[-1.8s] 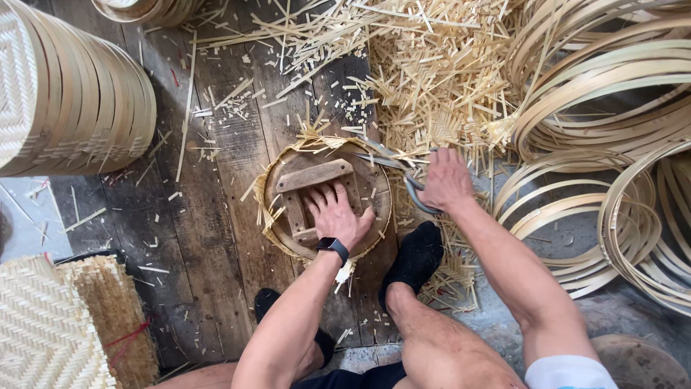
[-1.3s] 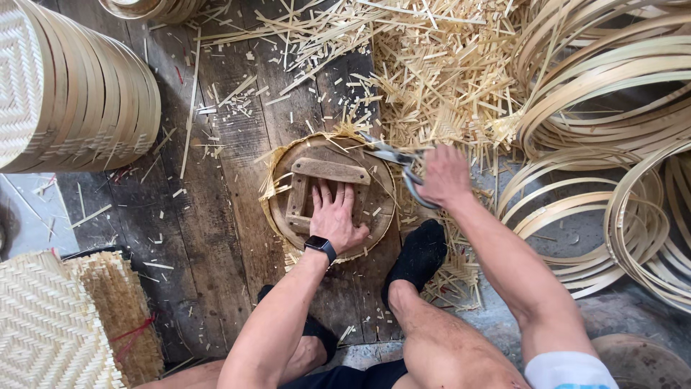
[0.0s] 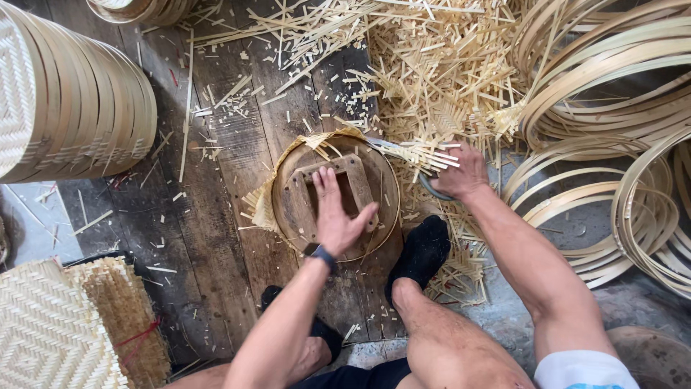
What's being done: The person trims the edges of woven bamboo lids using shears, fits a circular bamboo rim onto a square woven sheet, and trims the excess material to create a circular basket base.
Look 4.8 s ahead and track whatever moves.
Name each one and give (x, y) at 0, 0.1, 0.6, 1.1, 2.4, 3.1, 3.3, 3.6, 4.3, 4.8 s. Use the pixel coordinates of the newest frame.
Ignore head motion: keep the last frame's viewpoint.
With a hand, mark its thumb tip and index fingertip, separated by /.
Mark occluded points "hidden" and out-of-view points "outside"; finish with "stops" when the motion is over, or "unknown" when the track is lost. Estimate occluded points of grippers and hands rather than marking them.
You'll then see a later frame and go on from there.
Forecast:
metal shears: (416, 165) (400, 160) (406, 161) (394, 159) (408, 155) (395, 153) (425, 164) (393, 153) (399, 151) (463, 178)
bunch of bamboo trimmings: (423, 156) (419, 149) (424, 135) (401, 137) (421, 165) (386, 153) (399, 166) (385, 153) (385, 158) (385, 181)
left hand: (374, 213)/(333, 169) (384, 206)/(339, 166) (374, 221)/(357, 170) (363, 236)/(367, 180) (375, 227)/(355, 182) (362, 246)/(360, 194) (342, 252)/(357, 204) (342, 249)/(359, 205) (328, 253)/(356, 211) (359, 204)/(350, 195)
right hand: (426, 169)/(441, 161) (412, 170)/(434, 156) (425, 153)/(434, 144) (417, 160)/(421, 146) (450, 155)/(447, 156) (424, 157)/(424, 145) (450, 155)/(451, 162) (410, 160)/(420, 137) (418, 142)/(430, 146) (459, 192)/(476, 192)

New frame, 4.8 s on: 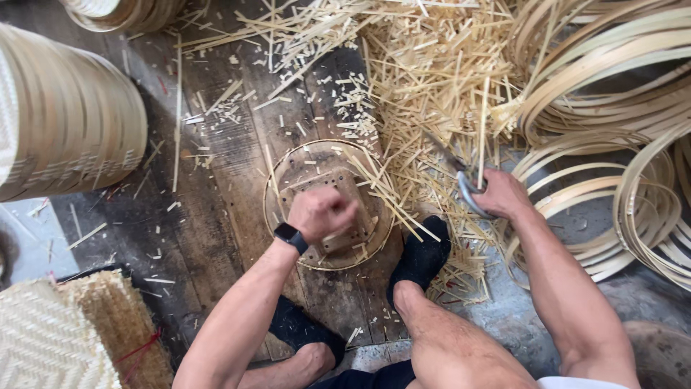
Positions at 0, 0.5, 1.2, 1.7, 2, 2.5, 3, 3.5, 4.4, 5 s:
metal shears: (462, 178) (464, 146) (447, 149) stops
round wooden mold: (330, 205) (330, 205) (330, 205) (330, 205) (332, 206) (335, 211) (338, 180) (340, 173) (416, 213) (275, 213)
round woven bamboo lid: (330, 205) (330, 205) (336, 206) (335, 204) (332, 206) (334, 212) (337, 181) (340, 174) (299, 166) (313, 166)
bunch of bamboo trimmings: (380, 186) (408, 115) hidden hidden hidden hidden hidden hidden hidden hidden
left hand: (355, 211)/(346, 201) (389, 101)/(391, 104) (356, 140)/(343, 140) (356, 136)/(344, 135) (280, 175)/(276, 182) (275, 199)/(270, 199) (295, 221)/(299, 230) (331, 233)/(324, 235) (235, 215)/(230, 193) (230, 133)/(235, 142)
right hand: (458, 192)/(475, 191) (457, 158)/(471, 157) (387, 188)/(395, 185) (390, 185)/(397, 186) (392, 206)/(395, 206) (396, 211)/(402, 208) (400, 193)/(403, 185) (402, 197)/(405, 197) (486, 191)/(434, 171) (429, 203)/(398, 209)

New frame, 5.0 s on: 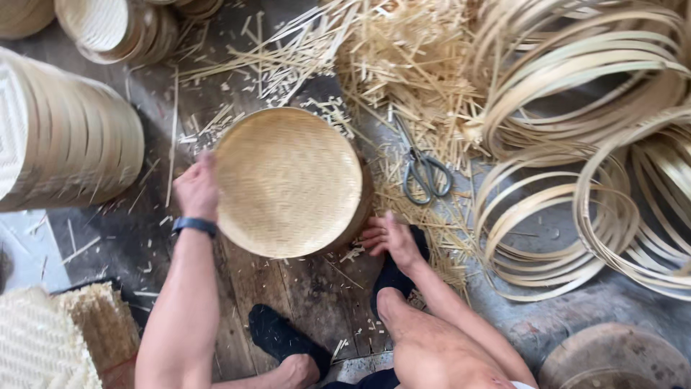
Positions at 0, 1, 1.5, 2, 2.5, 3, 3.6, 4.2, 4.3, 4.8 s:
round woven bamboo lid: (285, 183) (11, 124) outside outside outside outside stops
square woven bamboo sheet: (32, 346) (32, 346) (32, 346) (32, 346) (32, 346) (35, 382) (55, 278) (303, 192) (299, 187) (287, 181)
left hand: (208, 154)/(214, 164) (50, 188)/(71, 178) outside outside (8, 192)/outside (118, 354)/(29, 374) outside/(9, 384) (243, 223)/(219, 219) (242, 219)/(228, 215) (233, 205)/(213, 204)
right hand: (391, 212)/(367, 221) (386, 230)/(389, 229) (387, 225)/(390, 224) (386, 220)/(389, 218) (387, 218)/(390, 216) (385, 210)/(386, 210) (359, 208)/(354, 210) (359, 193)/(360, 187) (355, 190)/(361, 180) (296, 224)/(286, 191)

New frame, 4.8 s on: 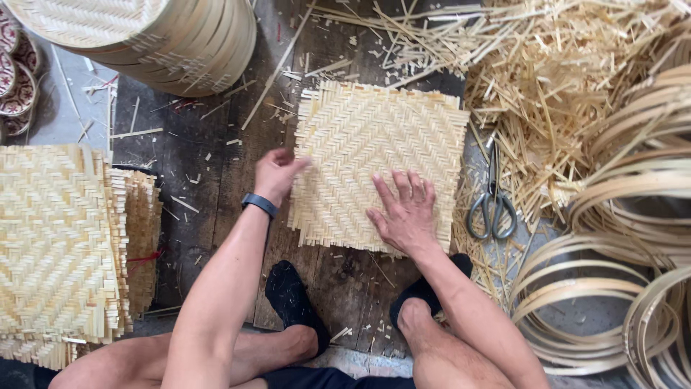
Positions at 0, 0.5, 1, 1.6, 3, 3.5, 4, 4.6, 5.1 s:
round woven bamboo lid: (86, 11) outside outside hidden hidden hidden hidden hidden hidden
square woven bamboo sheet: (378, 168) (373, 168) (373, 168) (411, 165) (381, 165) (385, 173) stops
bamboo rim hoop: hidden hidden hidden hidden outside outside outside outside (489, 233)
tall stack of woven bamboo lids: (157, 43) (149, 24) (156, 13) (166, 81) stops
left hand: (308, 162)/(284, 151) (165, 89)/(194, 85) (215, 71)/(228, 86) (362, 222)/(363, 225) (303, 166)/(270, 143) (278, 156)/(240, 141) (288, 150)/(254, 126) (469, 235)/(472, 204) (439, 195)/(451, 204)
right hand: (369, 212)/(376, 177) (363, 213)/(370, 177) (367, 212)/(372, 177) (369, 220)/(378, 182) (650, 373)/(663, 365) outside outside outside (499, 307)/(537, 271)

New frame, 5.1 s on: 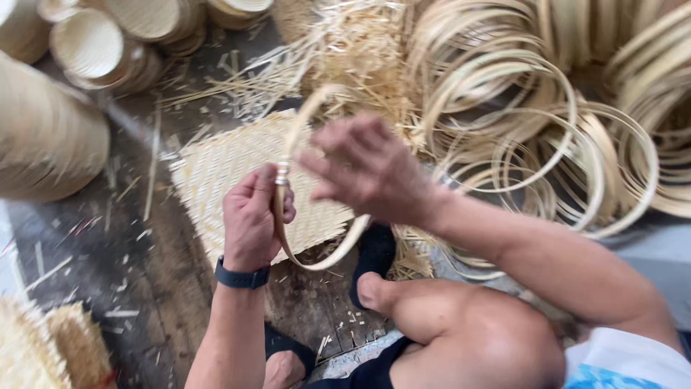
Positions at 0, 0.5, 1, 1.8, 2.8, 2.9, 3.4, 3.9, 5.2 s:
bamboo rim hoop: (322, 178) (331, 266) (276, 190) (305, 221) (270, 174) (272, 176) (266, 168) (264, 185) (269, 189)
left hand: (266, 169)/(284, 173) (231, 170)/(271, 214) (164, 188)/(200, 182) (234, 194)/(251, 205) (167, 186)/(193, 196) (161, 193)/(193, 191) (171, 195)/(190, 204) (206, 212)/(199, 209) (216, 217)/(212, 218)
right hand: (307, 205)/(303, 163) (266, 217)/(258, 205) (338, 89)/(336, 103) (285, 170)/(327, 156) (360, 116)/(340, 136) (356, 119)/(336, 134) (352, 123)/(333, 129) (325, 170)/(325, 159) (326, 170)/(329, 164)

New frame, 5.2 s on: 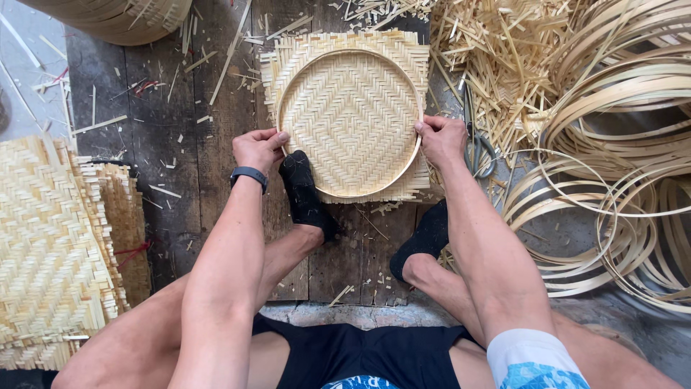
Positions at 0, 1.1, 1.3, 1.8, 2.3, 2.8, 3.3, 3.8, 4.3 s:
square woven bamboo sheet: (348, 119) (357, 119) (355, 112) (353, 130) (356, 132) (354, 132) (347, 138) (341, 125) (341, 140)
bamboo rim hoop: (350, 123) (363, 128) (360, 120) (354, 129) (356, 132) (354, 131) (347, 138) (341, 125) (341, 140)
left hand: (285, 133)/(280, 131) (351, 61)/(350, 59) (346, 55)/(349, 49) (347, 58)/(341, 71) (348, 61)/(338, 79) (322, 62)/(318, 75) (287, 80)/(297, 94) (229, 136)/(232, 149) (266, 123)/(278, 148)
right hand: (418, 125)/(423, 118) (326, 193)/(332, 151) (326, 182)/(334, 144) (365, 58)/(372, 72) (394, 66)/(393, 101) (393, 66)/(392, 101) (413, 80)/(412, 93) (517, 145)/(536, 148) (410, 126)/(405, 137)

